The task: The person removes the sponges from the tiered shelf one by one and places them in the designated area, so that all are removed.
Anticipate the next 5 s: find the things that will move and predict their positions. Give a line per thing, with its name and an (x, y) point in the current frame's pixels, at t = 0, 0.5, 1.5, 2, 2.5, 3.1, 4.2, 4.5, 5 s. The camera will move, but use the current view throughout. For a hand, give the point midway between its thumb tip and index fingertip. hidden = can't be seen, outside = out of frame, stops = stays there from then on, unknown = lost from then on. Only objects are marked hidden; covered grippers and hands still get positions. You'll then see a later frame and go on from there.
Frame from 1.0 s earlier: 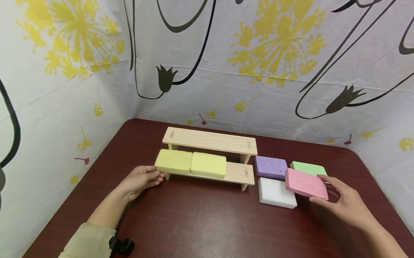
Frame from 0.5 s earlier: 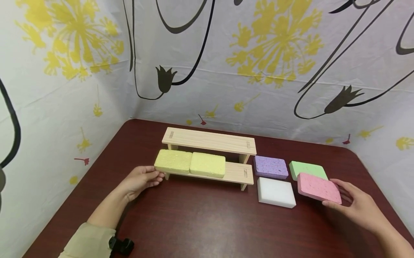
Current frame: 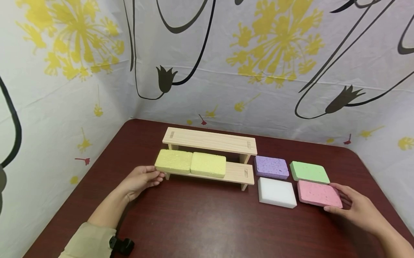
right hand: (331, 198) (329, 197) (283, 167) (260, 168) (241, 170) (233, 169) (222, 165) (222, 167) (224, 169)

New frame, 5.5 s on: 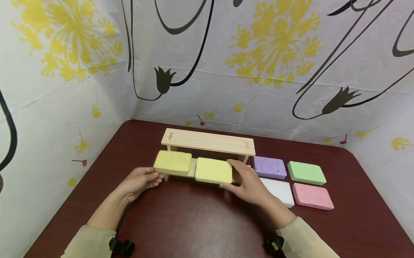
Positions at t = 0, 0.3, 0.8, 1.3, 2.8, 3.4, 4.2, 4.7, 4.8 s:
yellow sponge: (213, 171) (218, 172) (223, 173) (231, 176) (264, 199) (279, 213) (284, 220) (280, 219) (280, 219)
right hand: (228, 173) (232, 174) (237, 176) (245, 179) (279, 201) (292, 215) (296, 220) (286, 206) (280, 202)

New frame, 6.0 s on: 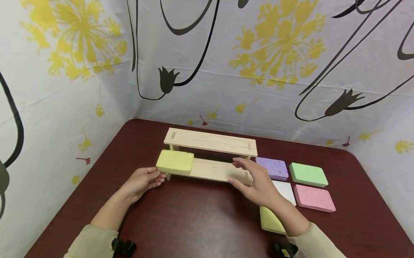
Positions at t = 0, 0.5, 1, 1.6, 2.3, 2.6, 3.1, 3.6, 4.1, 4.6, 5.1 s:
yellow sponge: (175, 162) (175, 162) (175, 162) (175, 162) (175, 162) (175, 162) (174, 162) (177, 164) (180, 172) (193, 174) (205, 175)
right hand: (235, 171) (220, 170) (212, 168) (203, 167) (196, 163) (192, 163) (188, 162) (191, 167) (195, 172) (207, 175) (219, 177)

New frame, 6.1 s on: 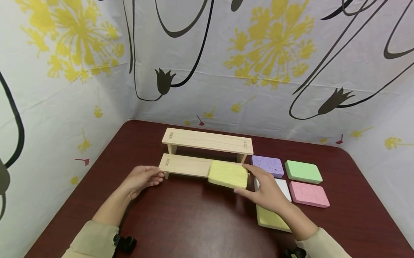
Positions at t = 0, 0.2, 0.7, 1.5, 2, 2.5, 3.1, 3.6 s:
yellow sponge: (228, 175) (235, 177) (246, 181) (265, 186) (277, 194) (289, 200) (305, 206) (315, 213)
right hand: (242, 178) (249, 180) (260, 184) (278, 190) (291, 198) (302, 205) (319, 211) (329, 215)

